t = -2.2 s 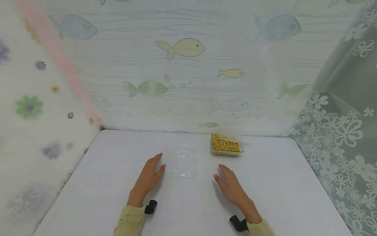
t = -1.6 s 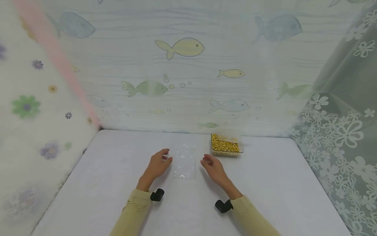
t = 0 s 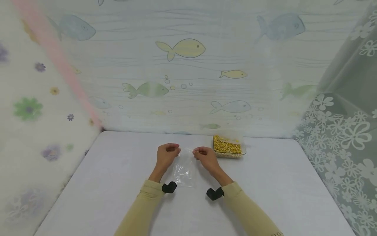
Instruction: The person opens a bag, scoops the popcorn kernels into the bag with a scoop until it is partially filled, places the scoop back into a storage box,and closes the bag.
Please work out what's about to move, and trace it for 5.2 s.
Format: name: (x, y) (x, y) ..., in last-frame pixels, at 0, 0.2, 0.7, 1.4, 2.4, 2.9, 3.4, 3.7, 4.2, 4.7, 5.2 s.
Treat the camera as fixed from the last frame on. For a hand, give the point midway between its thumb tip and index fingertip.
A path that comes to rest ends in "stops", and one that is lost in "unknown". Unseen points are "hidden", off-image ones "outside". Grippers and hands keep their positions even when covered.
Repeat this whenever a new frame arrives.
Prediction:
clear plastic zip bag: (186, 168) (186, 169) (186, 170) (188, 174) (189, 173) (191, 176) (194, 174) (194, 173) (193, 169) stops
left hand: (178, 148) (178, 147) (178, 149) (180, 152) (180, 153) (183, 155) (187, 156) (187, 155) (187, 154) (184, 151) (185, 155)
right hand: (192, 152) (192, 152) (194, 153) (196, 159) (194, 164) (193, 166) (198, 163) (198, 163) (198, 158) (199, 154) (196, 157)

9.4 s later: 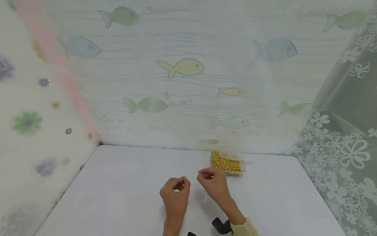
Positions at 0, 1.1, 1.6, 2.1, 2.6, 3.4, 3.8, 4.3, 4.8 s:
clear plastic zip bag: (193, 186) (197, 189) (196, 193) (193, 196) (192, 196) (194, 191) stops
right hand: (197, 174) (213, 179) (250, 172) (260, 163) (258, 157) (254, 156) (252, 158) (249, 158) (247, 153)

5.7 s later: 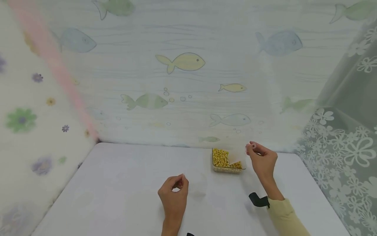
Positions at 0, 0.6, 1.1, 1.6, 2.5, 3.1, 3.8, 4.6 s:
translucent plastic scoop: (237, 154) (237, 158) (236, 159) (235, 159) (233, 156) (234, 157) (225, 171) (215, 175)
right hand: (246, 144) (248, 150) (249, 156) (250, 159) (250, 158) (251, 158) (239, 168) (229, 170)

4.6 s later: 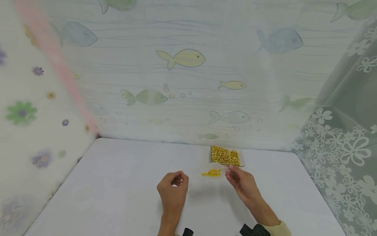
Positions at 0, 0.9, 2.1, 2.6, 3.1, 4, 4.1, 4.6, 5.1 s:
translucent plastic scoop: (213, 172) (211, 173) (210, 170) (230, 160) (239, 158) (236, 156) (236, 156) (235, 156) (233, 155)
right hand: (227, 167) (226, 165) (231, 160) (250, 155) (256, 153) (248, 151) (249, 152) (249, 154) (249, 156)

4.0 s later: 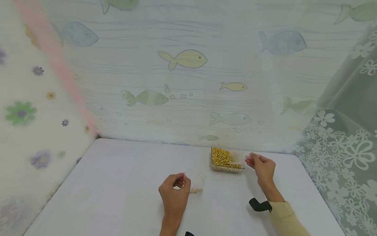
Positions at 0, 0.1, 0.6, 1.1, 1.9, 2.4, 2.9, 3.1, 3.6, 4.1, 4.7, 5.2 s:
translucent plastic scoop: (237, 158) (237, 158) (236, 157) (234, 157) (235, 157) (234, 158) (232, 160) (229, 162) (222, 168) (212, 173) (209, 175) (209, 176)
right hand: (250, 153) (250, 154) (250, 156) (250, 158) (251, 159) (251, 160) (249, 161) (247, 162) (239, 166) (231, 169) (228, 168) (227, 168)

